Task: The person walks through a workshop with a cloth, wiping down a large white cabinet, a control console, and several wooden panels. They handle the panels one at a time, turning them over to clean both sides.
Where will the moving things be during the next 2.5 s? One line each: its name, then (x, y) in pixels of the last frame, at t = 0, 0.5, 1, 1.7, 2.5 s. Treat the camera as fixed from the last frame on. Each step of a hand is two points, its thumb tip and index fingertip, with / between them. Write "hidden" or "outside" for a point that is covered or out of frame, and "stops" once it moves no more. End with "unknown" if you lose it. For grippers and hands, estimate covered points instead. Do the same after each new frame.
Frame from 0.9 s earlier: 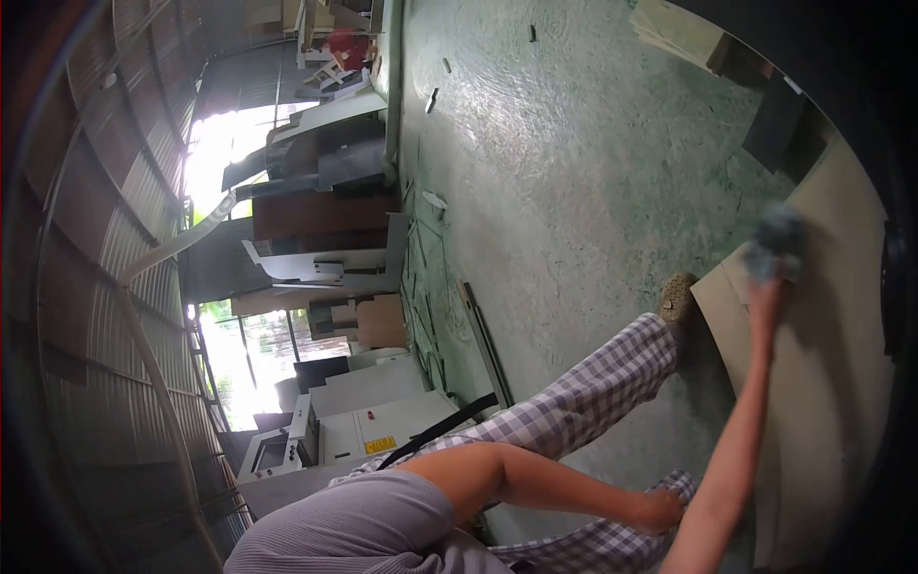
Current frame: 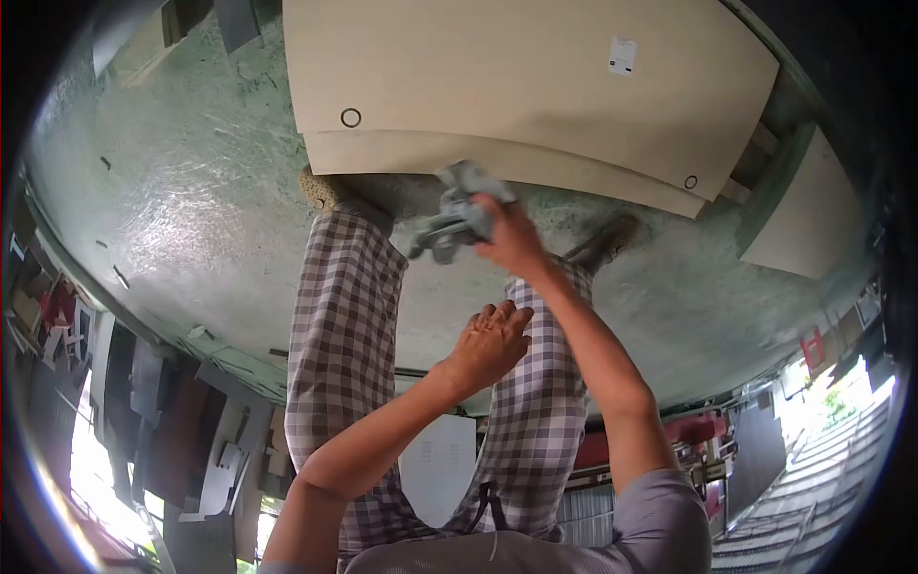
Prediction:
grey-blue cleaning cloth: (462, 210) (633, 178) (213, 205) (154, 268) hidden
left hand: (523, 342)/(526, 314) (510, 361)/(516, 340) (510, 378)/(515, 360) (467, 327)/(471, 307) unknown
right hand: (486, 237)/(490, 192) (599, 167)/(636, 190) (239, 225)/(253, 181) (171, 281)/(184, 257) unknown

